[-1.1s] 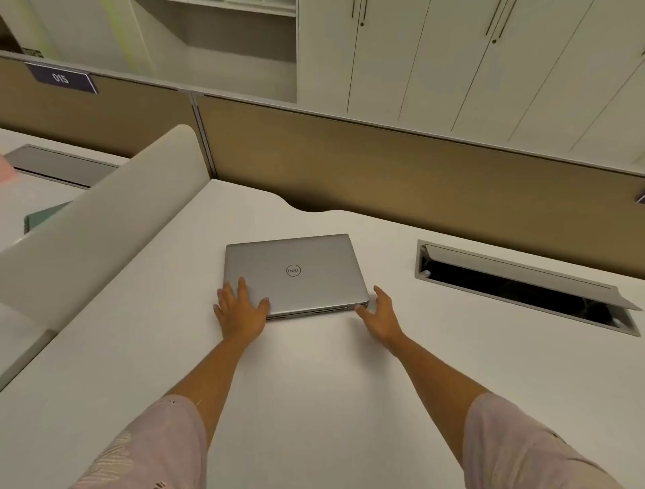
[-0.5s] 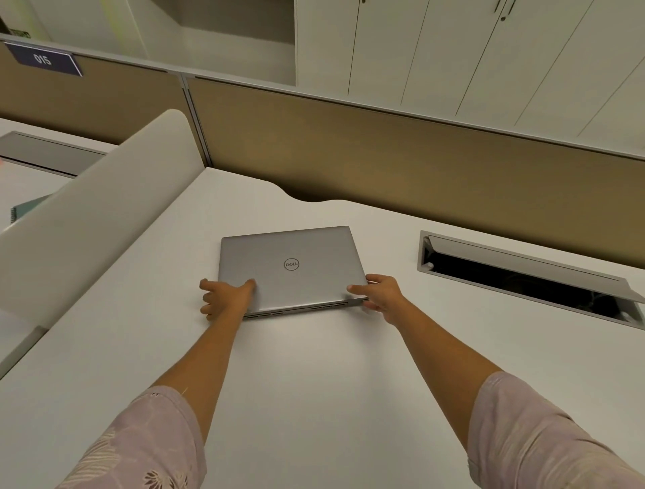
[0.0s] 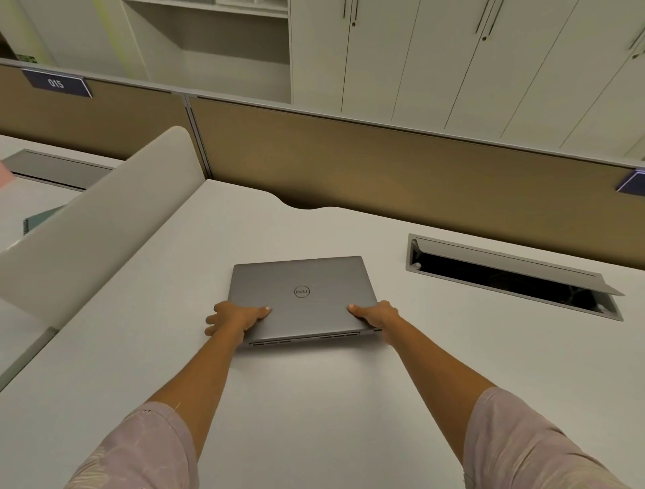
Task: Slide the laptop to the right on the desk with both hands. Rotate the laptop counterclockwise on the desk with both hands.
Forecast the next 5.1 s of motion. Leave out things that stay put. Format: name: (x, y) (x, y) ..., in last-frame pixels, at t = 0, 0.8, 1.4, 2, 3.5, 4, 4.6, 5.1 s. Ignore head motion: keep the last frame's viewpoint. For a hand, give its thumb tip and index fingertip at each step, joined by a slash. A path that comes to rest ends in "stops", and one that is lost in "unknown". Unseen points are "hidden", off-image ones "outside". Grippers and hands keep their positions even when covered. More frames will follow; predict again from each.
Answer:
silver Dell laptop: (301, 293) (407, 373) (425, 397) (419, 400) (418, 399) (429, 397) stops
left hand: (272, 308)/(226, 313) (367, 370)/(322, 353) (386, 377)/(349, 348) (377, 375)/(345, 339) (376, 370)/(365, 402) (396, 341)/(360, 354) (434, 328)/(397, 329) (414, 368)/(374, 335)
right hand: (347, 303)/(374, 310) (455, 423)/(483, 442) (468, 487)/outside outside (455, 389)/(467, 375) (495, 404)/(499, 436) (463, 459)/(470, 479) (512, 396)/(513, 399)

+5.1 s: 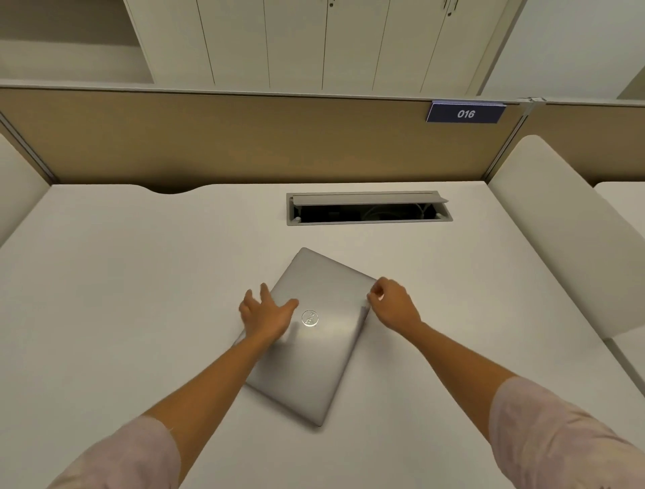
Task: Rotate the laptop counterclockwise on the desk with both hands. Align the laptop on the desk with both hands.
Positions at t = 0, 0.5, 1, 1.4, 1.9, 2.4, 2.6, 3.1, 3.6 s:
left hand: (295, 298)/(259, 285) (271, 354)/(253, 372) (262, 332)/(269, 371) (246, 302)/(241, 333) (253, 284)/(236, 303) (296, 370)/(298, 337) (291, 373)/(295, 347) (285, 378)/(293, 343) (288, 374)/(292, 347)
right hand: (371, 294)/(374, 296) (354, 297)/(373, 275) (354, 296)/(371, 280) (360, 317)/(385, 304) (361, 340)/(394, 339) (333, 370)/(334, 331) (337, 364)/(334, 332) (337, 356)/(332, 326) (332, 377)/(327, 342)

